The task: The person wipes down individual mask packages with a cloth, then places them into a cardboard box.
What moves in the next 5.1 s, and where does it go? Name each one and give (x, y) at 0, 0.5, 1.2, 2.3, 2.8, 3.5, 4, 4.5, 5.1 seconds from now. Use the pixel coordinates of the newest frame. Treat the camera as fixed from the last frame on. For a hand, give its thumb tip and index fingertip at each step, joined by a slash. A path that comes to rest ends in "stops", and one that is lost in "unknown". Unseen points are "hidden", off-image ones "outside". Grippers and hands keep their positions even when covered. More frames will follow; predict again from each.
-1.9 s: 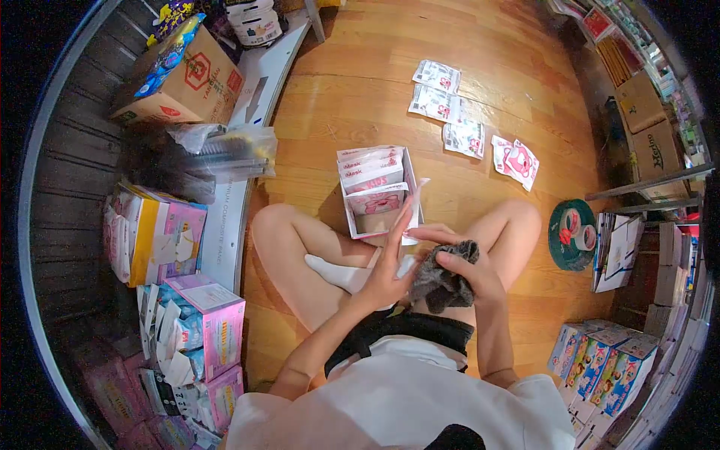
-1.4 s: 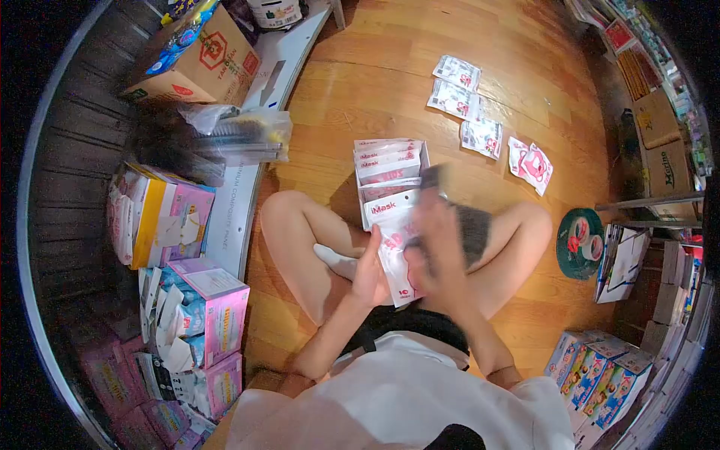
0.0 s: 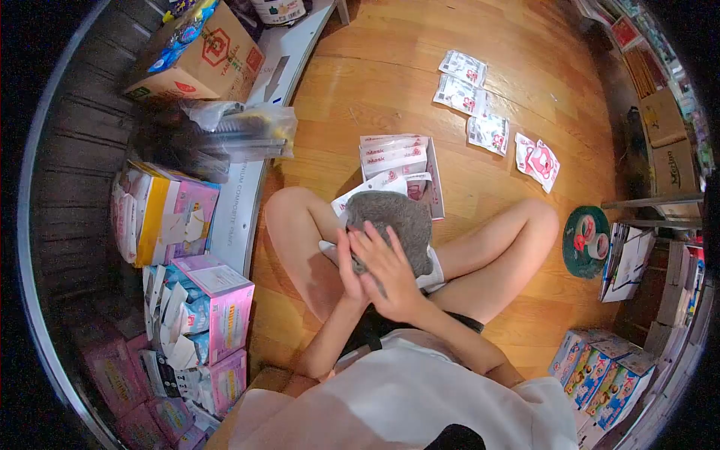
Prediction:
dark gray cloth: (394, 223) (412, 209) hidden (411, 228) (414, 209) (383, 224) (362, 252) (437, 269) (493, 258)
white mask package with pink bear: (371, 189) (354, 222) (378, 237) (361, 196) (349, 219) (333, 221) (324, 223) (379, 241) (425, 208)
left hand: (337, 235)/(359, 220) (321, 224)/(354, 200) (340, 296)/(360, 211) (341, 230)/(376, 206) (340, 228)/(374, 207) (342, 253)/(370, 230) (291, 255)/(317, 225) (353, 240)/(310, 210) (385, 208)/(396, 193)
right hand: (363, 276)/(352, 238) (382, 243)/(394, 200) (373, 288)/(388, 229) (373, 276)/(368, 233) (375, 262)/(367, 218) (344, 297)/(338, 233) (339, 306)/(347, 245) (420, 260)/(420, 243) (503, 244)/(506, 240)

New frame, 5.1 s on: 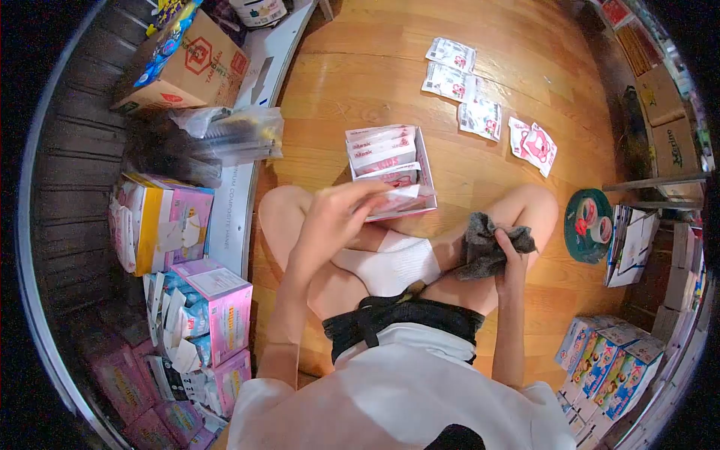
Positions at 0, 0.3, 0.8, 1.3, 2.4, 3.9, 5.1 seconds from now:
dark gray cloth: (488, 247) (483, 250) (474, 250) (476, 244) (534, 248) (377, 199) (370, 222)
white mask package with pink bear: (396, 200) (403, 193) (405, 187) (398, 184) stops
white mask package with pink bear: (479, 118) (479, 118) (479, 118) (479, 118) (481, 172) (356, 231) (341, 206)
left hand: (369, 202)/(380, 186) (390, 189)/(397, 179) (392, 187)/(401, 176) (382, 187)/(395, 164) (395, 220)/(375, 178) (341, 241)/(371, 213) (295, 231)/(319, 197)
right hand: (498, 232)/(501, 228) (489, 234)/(493, 230) (480, 235)/(481, 230) (484, 229)/(487, 224) (539, 218)/(519, 203) (369, 254)/(362, 197) (374, 224)/(389, 186)

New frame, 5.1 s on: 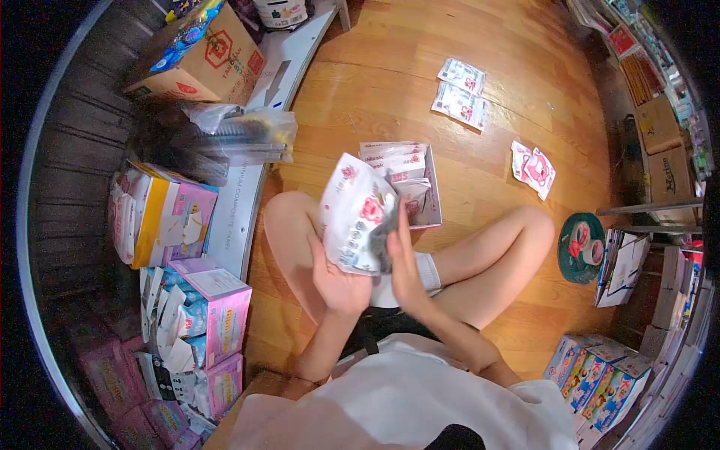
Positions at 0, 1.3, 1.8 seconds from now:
dark gray cloth: (385, 234) (390, 255) (446, 267)
white mask package with pink bear: (358, 216) (352, 234) (372, 245)
left hand: (310, 237)/(337, 205) (308, 232)/(345, 219) (316, 230)/(360, 208)
right hand: (390, 235)/(404, 200) (394, 322)/(374, 303) (387, 287)/(389, 249)

